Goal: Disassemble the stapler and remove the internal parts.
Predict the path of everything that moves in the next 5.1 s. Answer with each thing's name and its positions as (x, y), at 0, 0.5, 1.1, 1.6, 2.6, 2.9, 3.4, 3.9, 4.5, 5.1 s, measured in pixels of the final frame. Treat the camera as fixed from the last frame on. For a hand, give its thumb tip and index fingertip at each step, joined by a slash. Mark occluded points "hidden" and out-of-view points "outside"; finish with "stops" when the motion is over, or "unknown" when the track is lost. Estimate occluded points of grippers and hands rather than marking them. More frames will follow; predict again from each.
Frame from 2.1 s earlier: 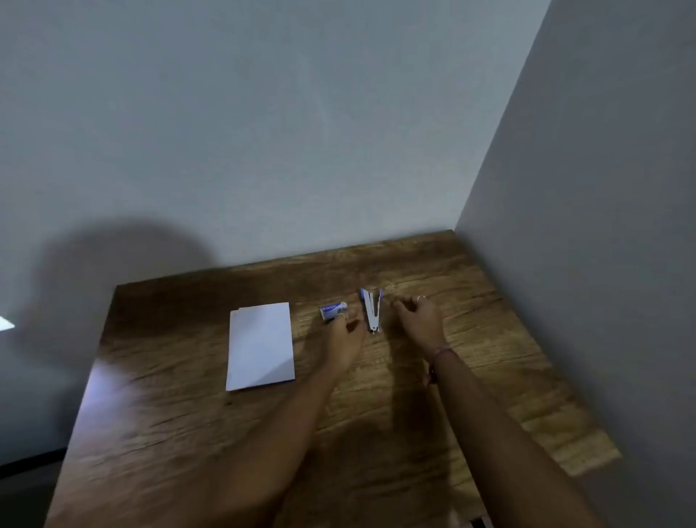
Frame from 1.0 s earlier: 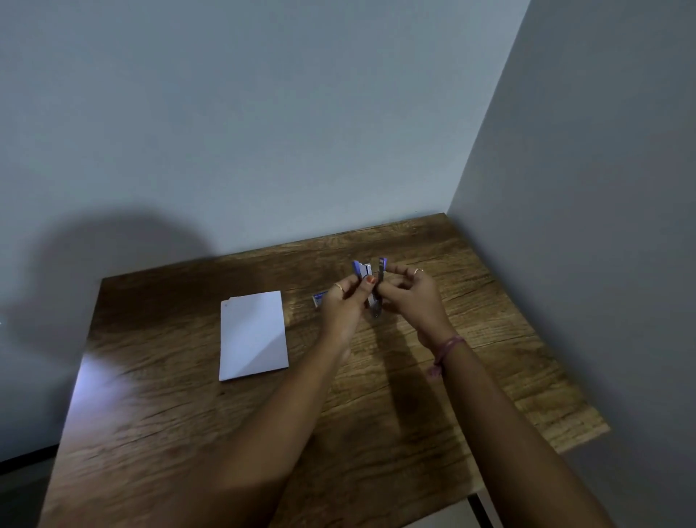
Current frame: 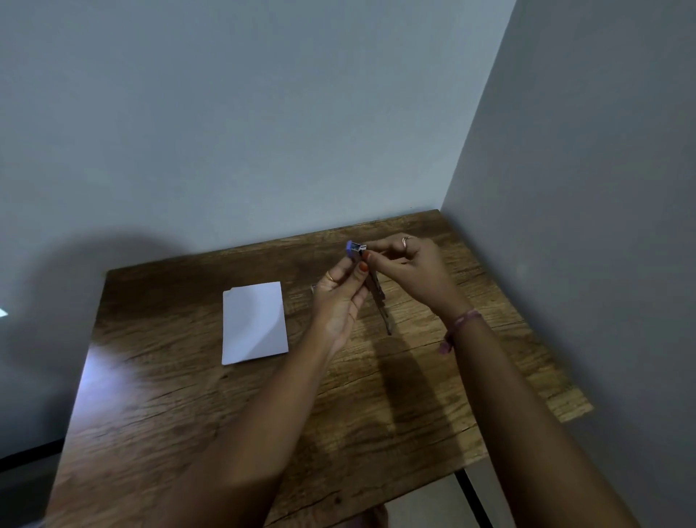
silver stapler with blue tips: (371, 279) (370, 279) (383, 264) (385, 286) (377, 294) (373, 299) (361, 289) (365, 297) stops
left hand: (366, 269)/(368, 252) (358, 243)/(362, 237) (336, 256)/(344, 261) (383, 279)/(396, 282) (380, 283)/(389, 288) (376, 288)/(384, 293) (361, 282)/(371, 283) (367, 282)/(375, 283) (368, 292)/(379, 295) (366, 291)/(373, 291)
right hand: (367, 257)/(365, 246) (358, 253)/(367, 252) (419, 227)/(415, 229) (405, 237)/(402, 227) (388, 265)/(381, 260) (381, 275)/(378, 273) (377, 293)/(365, 275) (406, 262)/(381, 243) (401, 266)/(386, 259) (404, 281)/(385, 268)

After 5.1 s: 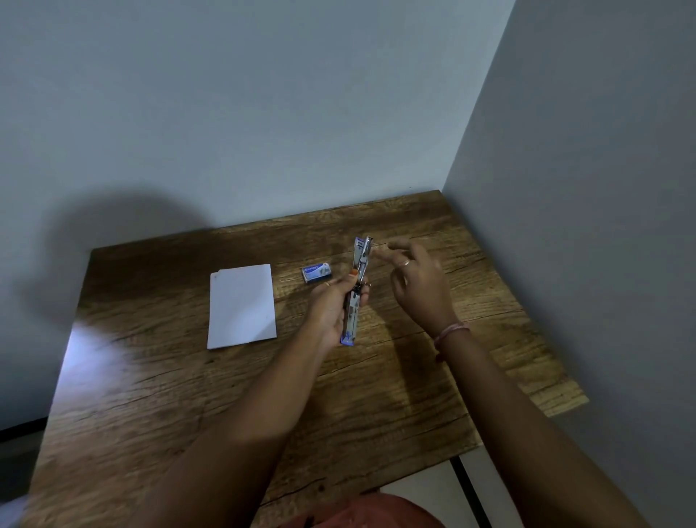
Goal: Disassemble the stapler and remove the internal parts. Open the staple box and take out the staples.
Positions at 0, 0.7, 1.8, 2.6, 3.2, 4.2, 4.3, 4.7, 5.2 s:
silver stapler with blue tips: (357, 288) (370, 280) (351, 303) (359, 295) (359, 275) (366, 278) stops
small blue staple box: (316, 272) (316, 272) (316, 272) (316, 272) (316, 272) (318, 292) (317, 296) (323, 330) (322, 334)
left hand: (357, 276)/(365, 277) (365, 282)/(369, 266) (348, 296)/(362, 295) (355, 303)/(359, 292) (306, 287)/(299, 267) (311, 296)/(308, 281) (313, 302)/(308, 283) (322, 339)/(316, 310) (321, 340)/(319, 314)
right hand: (397, 267)/(378, 252) (386, 277)/(375, 277) (426, 272)/(407, 264) (363, 329)/(368, 318) (370, 308)/(376, 305) (386, 298)/(386, 310) (388, 299)/(389, 306) (336, 326)/(340, 323) (327, 333)/(333, 338)

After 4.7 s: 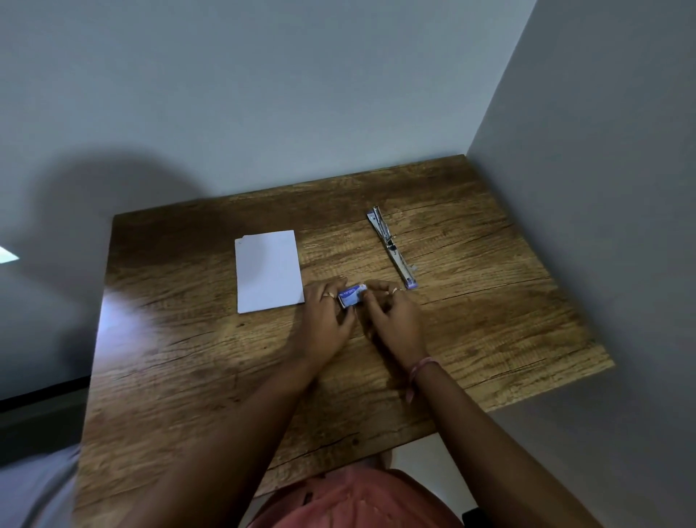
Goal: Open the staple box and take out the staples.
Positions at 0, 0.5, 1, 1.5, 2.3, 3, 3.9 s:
small blue staple box: (352, 295) (352, 298) (353, 298) (337, 305) (351, 303) (335, 305) (349, 299)
left hand: (350, 304)/(343, 276) (349, 305)/(346, 280) (338, 313)/(332, 283) (337, 316)/(330, 282) (335, 312)/(334, 293) (336, 312)/(332, 292) (335, 314)/(323, 285)
right hand: (364, 291)/(367, 289) (355, 298)/(361, 303) (364, 292)/(369, 299) (344, 297)/(346, 292) (356, 285)/(358, 290) (338, 296)/(343, 291) (370, 293)/(364, 297)

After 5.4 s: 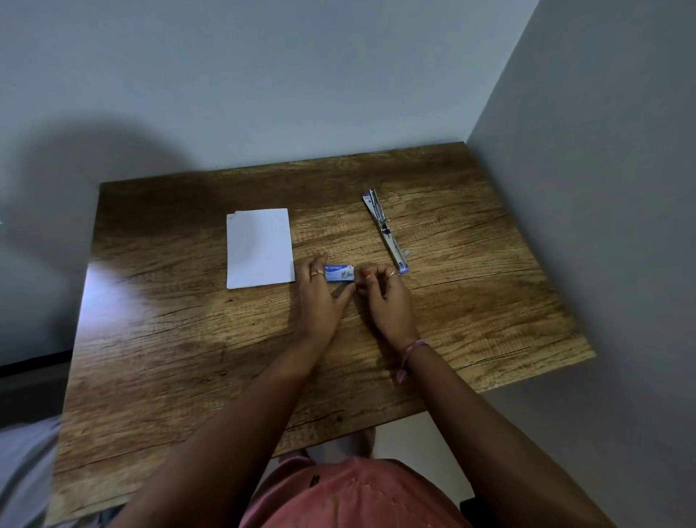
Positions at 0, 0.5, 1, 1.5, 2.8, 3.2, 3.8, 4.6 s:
left hand: (352, 279)/(324, 252) (346, 276)/(323, 249) (337, 282)/(325, 253) (340, 285)/(326, 253) (339, 286)/(328, 267) (340, 284)/(329, 264) (335, 282)/(322, 254) (335, 284)/(318, 255)
right hand: (368, 275)/(364, 276) (387, 278)/(387, 278) (420, 259)/(409, 240) (416, 257)/(410, 254) (362, 257)/(358, 262) (349, 264)/(344, 269) (361, 264)/(361, 268) (339, 269)/(331, 260)

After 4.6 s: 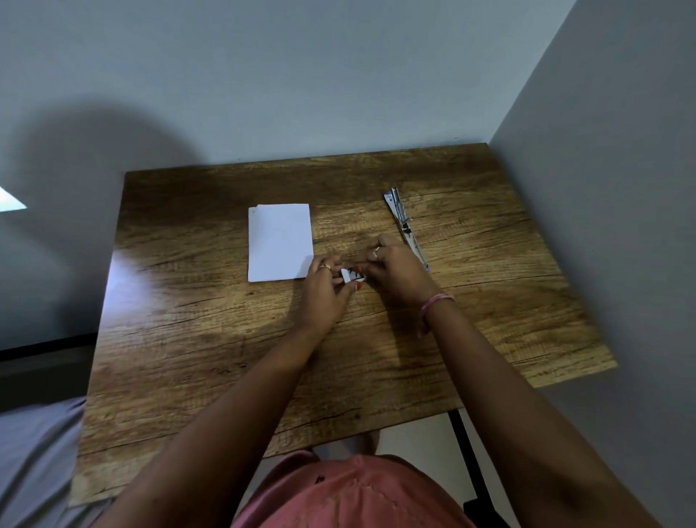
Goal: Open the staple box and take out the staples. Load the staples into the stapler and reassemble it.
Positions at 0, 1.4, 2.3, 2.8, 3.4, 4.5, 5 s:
small blue staple box: (353, 274) (357, 262) (349, 235) stops
short strip of staples: (399, 284) (399, 284) (408, 275) (452, 255) (449, 256) (452, 222) (463, 210)
left hand: (356, 281)/(340, 252) (361, 271)/(353, 246) (402, 229)/(380, 221) (419, 222)/(396, 225) (415, 229)/(408, 223) (419, 233)/(421, 222) (413, 228)/(411, 217)
right hand: (360, 267)/(353, 258) (426, 266)/(415, 255) (410, 279)/(410, 276) (452, 263)/(451, 253) (450, 262)/(448, 251) (459, 226)/(454, 214) (467, 214)/(463, 201)

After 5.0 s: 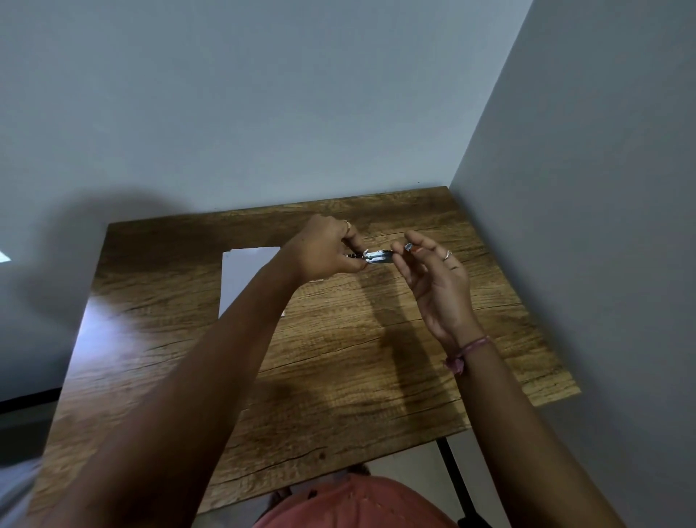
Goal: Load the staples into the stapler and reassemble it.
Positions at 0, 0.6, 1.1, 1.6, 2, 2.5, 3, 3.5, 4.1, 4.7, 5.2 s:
silver stapler with blue tips: (360, 256) (354, 252) (349, 249) (347, 249) (347, 255) (351, 258) (350, 257) (356, 266) (360, 273) (361, 268) (366, 243)
short strip of staples: (408, 247) (391, 248) (370, 248) (372, 249) (369, 256) (373, 259) hidden hidden hidden hidden hidden
left hand: (365, 265)/(364, 255) (357, 259)/(361, 249) (355, 256)/(360, 244) (352, 256)/(355, 245) (352, 262)/(353, 252) (353, 265)/(354, 253) (351, 266)/(352, 254) (357, 274)/(358, 262) (344, 293)/(358, 263) (345, 284)/(339, 265) (336, 246)/(324, 233)
right hand: (413, 250)/(407, 239) (394, 253)/(396, 232) (376, 251)/(381, 236) (377, 253)/(379, 240) (372, 260)/(373, 241) (389, 265)/(382, 245) (421, 265)/(381, 255) (363, 282)/(387, 258) (373, 266)/(383, 255) (381, 265)/(387, 253) (388, 245)/(399, 234)

